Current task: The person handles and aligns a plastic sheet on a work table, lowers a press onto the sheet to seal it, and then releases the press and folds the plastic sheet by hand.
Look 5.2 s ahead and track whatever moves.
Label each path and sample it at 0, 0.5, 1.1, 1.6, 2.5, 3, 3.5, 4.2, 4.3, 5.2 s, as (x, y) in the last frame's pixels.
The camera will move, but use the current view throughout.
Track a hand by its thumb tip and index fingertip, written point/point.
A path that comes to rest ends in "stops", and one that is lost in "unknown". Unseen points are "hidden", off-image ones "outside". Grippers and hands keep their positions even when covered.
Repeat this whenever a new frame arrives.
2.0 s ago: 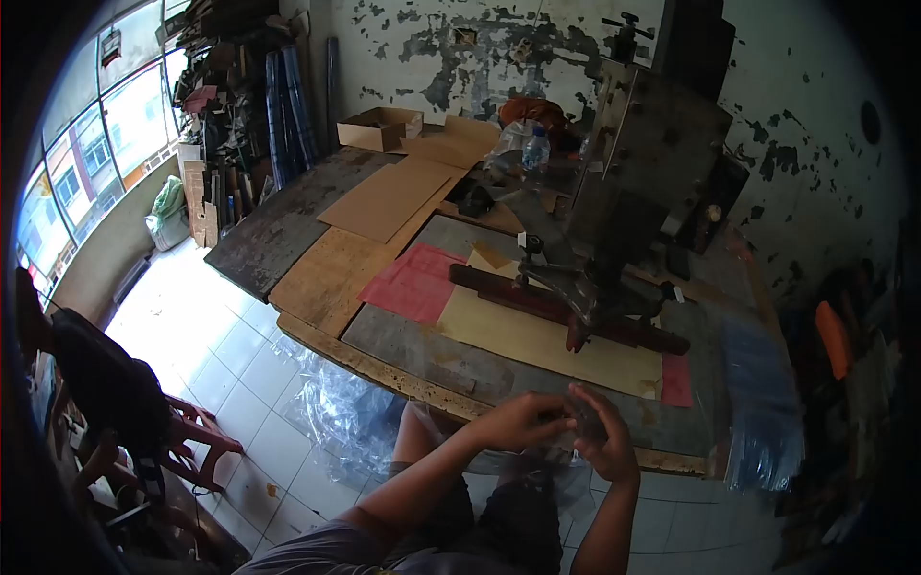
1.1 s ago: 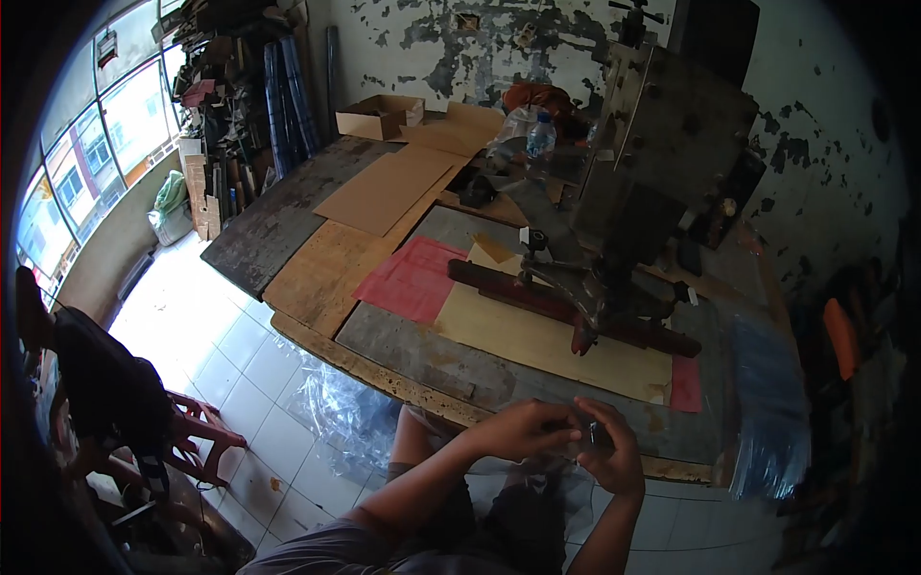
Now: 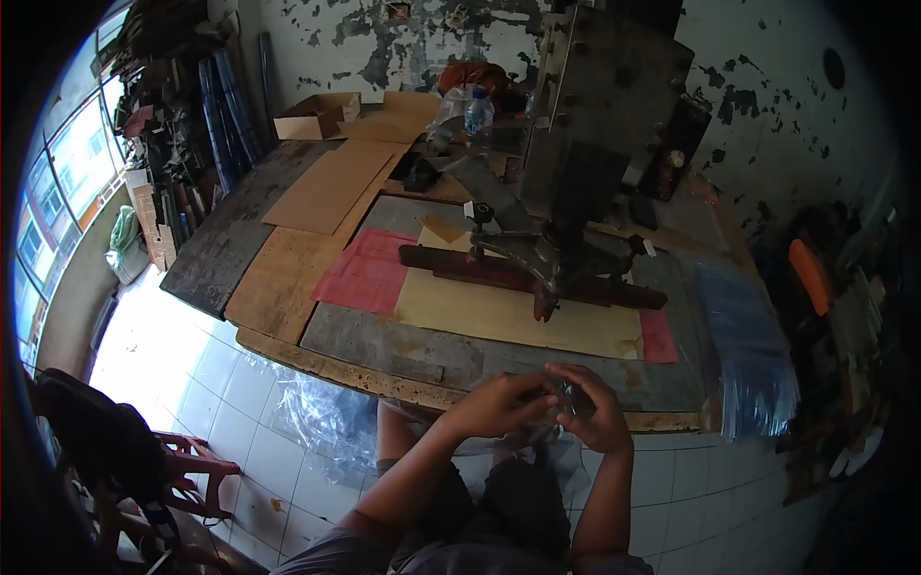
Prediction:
clear plastic sheet: (521, 436) (536, 430) (540, 428) (543, 429) (543, 429) (543, 429) (544, 428) (543, 429) (541, 430) (519, 442)
left hand: (551, 402)/(550, 395) (551, 403)/(553, 392) (551, 403)/(550, 395) (552, 405)/(549, 396) (553, 403)/(550, 396) (553, 403)/(550, 394) (554, 403)/(551, 395) (550, 404)/(548, 395) (550, 404)/(548, 396) (559, 449)/(563, 434)

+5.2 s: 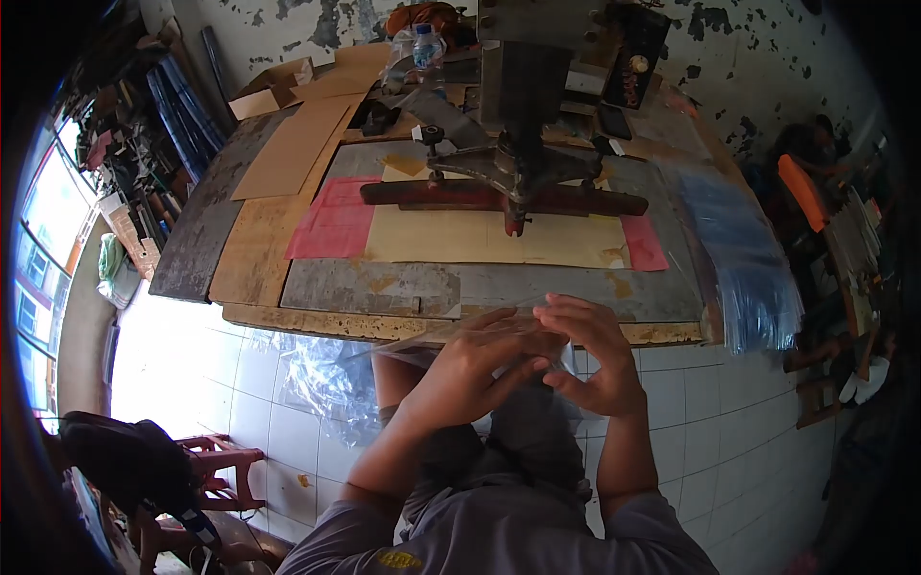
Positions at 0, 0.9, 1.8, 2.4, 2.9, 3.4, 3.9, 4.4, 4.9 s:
clear plastic sheet: (497, 362) (493, 361) (499, 365) (512, 364) (511, 364) (539, 342) (524, 342) stops
left hand: (542, 366)/(543, 348) (540, 361)/(537, 348) (551, 365)/(536, 352) (543, 351)/(532, 343) (546, 351)/(533, 343) (483, 306)/(477, 282) (442, 279)/(437, 251) (438, 283)/(436, 259) (430, 275)/(439, 263)
right hand: (542, 380)/(545, 320) (548, 370)/(553, 337) (560, 361)/(566, 348) (581, 343)/(585, 333) (584, 340)/(589, 331) (653, 273)/(648, 268) (627, 274)/(622, 275) (624, 276)/(622, 273) (624, 279)/(624, 267)

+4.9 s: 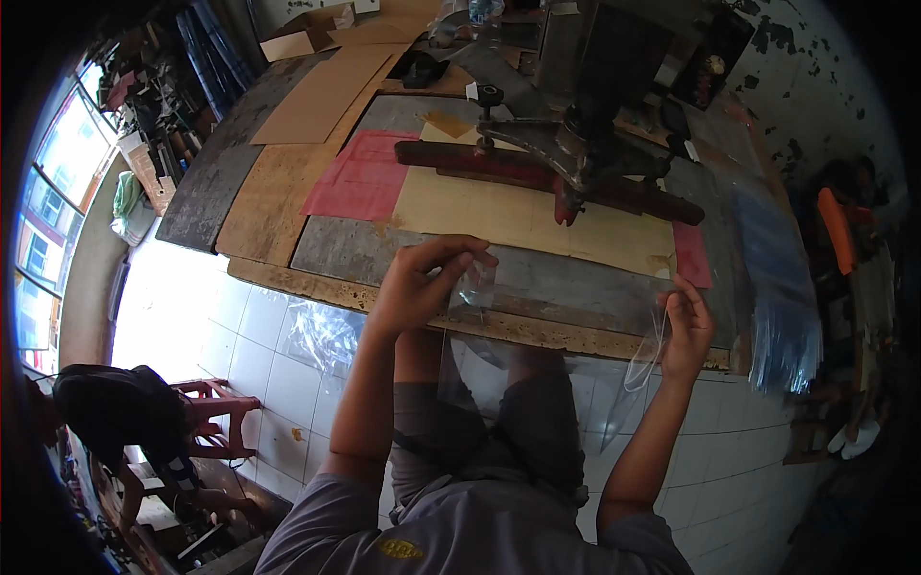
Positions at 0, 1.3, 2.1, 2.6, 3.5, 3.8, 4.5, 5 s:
clear plastic sheet: (551, 349) (533, 349) (527, 359) (539, 347) (542, 366) (536, 364) (540, 359) (532, 363)
left hand: (466, 258)/(479, 246) (464, 257)/(471, 241) (417, 282)/(419, 275) (377, 272)/(370, 264) (378, 305)/(366, 299) (400, 303)/(392, 291) (411, 298)/(379, 251) (449, 291)/(443, 271)
right hand: (673, 296)/(674, 281) (645, 310)/(653, 293) (686, 344)/(686, 309) (663, 372)/(643, 358) (685, 350)/(693, 312) (651, 354)/(670, 318) (667, 347)/(673, 347) (652, 331)/(647, 327)

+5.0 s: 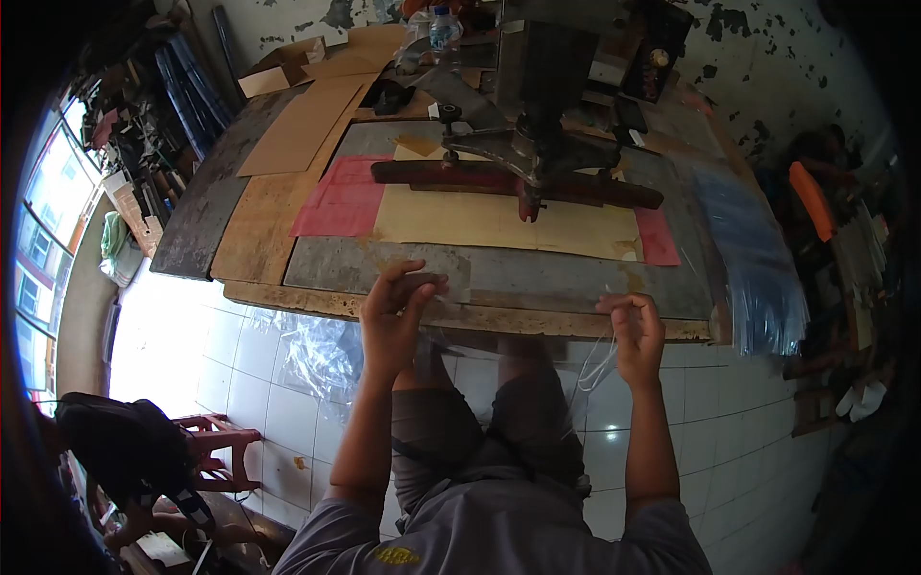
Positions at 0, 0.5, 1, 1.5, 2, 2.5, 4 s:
clear plastic sheet: (511, 345) (513, 331) (528, 358) (533, 361) (513, 360) (479, 389) (492, 374)
left hand: (428, 287)/(421, 270) (417, 298)/(414, 293) (428, 288)/(419, 270) (504, 369)/(500, 329) (546, 408)/(536, 357) (500, 391)/(547, 378) (552, 396)/(552, 384)
right hand: (621, 305)/(616, 303) (609, 311)/(606, 306) (654, 298)/(643, 308) (623, 343)/(631, 335) (564, 381)/(578, 366) (569, 403)/(572, 361) (562, 417)/(564, 367)

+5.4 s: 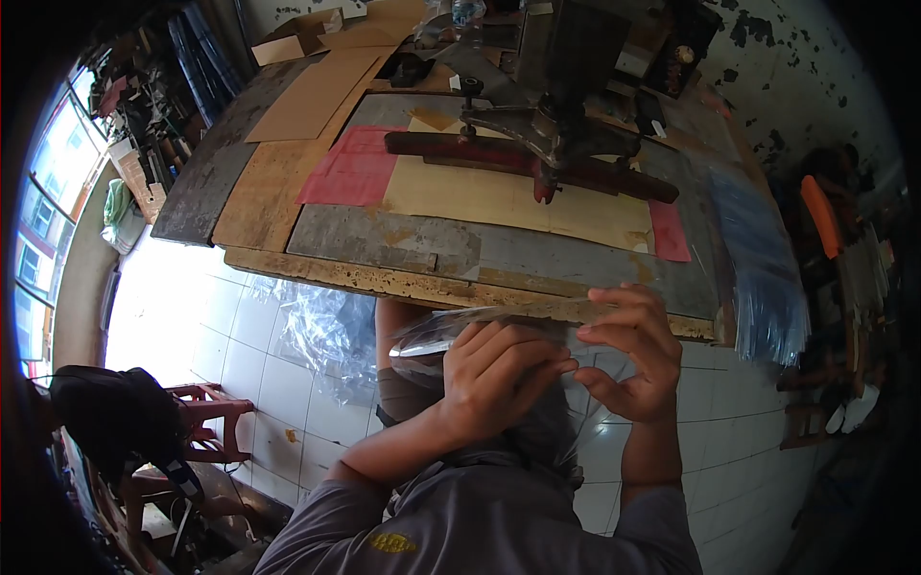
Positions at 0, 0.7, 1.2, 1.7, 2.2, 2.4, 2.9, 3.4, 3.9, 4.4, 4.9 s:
clear plastic sheet: (511, 374) (561, 358) (560, 355) (545, 380) (554, 379) (556, 379) (557, 380) (559, 376) (562, 380) (558, 374) (535, 328)
left hand: (563, 362)/(551, 350) (472, 319)/(448, 307) (473, 273)/(446, 232) (530, 305)/(523, 250) (524, 291)/(530, 292) (520, 285)/(529, 277) (530, 303)/(532, 290) (521, 281)/(532, 281) (514, 277)/(534, 273) (510, 268)/(526, 269) (423, 215)/(446, 217)
right hand: (567, 376)/(589, 336) (699, 314)/(690, 312) (696, 291)/(687, 273) (588, 341)/(593, 311) (594, 335)/(601, 320) (596, 326)/(600, 316) (598, 322)/(597, 311) (602, 319)/(602, 306) (607, 313)/(601, 304) (601, 316)/(598, 306) (624, 346)/(657, 298)

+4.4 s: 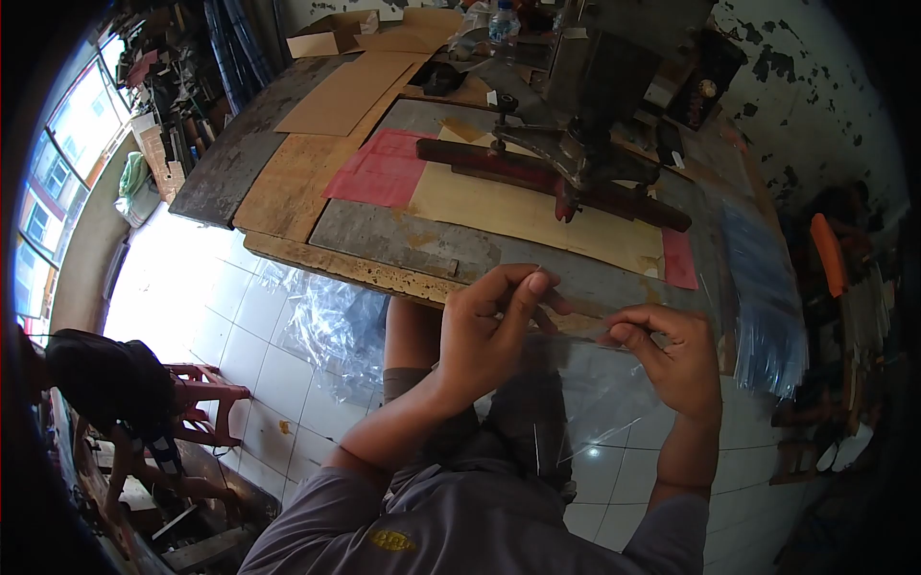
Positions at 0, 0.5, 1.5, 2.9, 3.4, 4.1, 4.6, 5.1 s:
clear plastic sheet: (570, 381) (552, 335) (532, 336) (543, 351) (539, 349) stops
left hand: (535, 277)/(548, 280) (459, 219)/(478, 224) (437, 211)/(455, 212) (434, 253)/(443, 254) (431, 253)/(441, 258) stops
right hand: (614, 330)/(611, 320) (631, 361)/(666, 317) (635, 358)/(649, 342) (669, 313)/(667, 304) (666, 312)/(664, 301) (656, 319)/(656, 305) (644, 336)/(651, 324) (646, 333)/(654, 331)

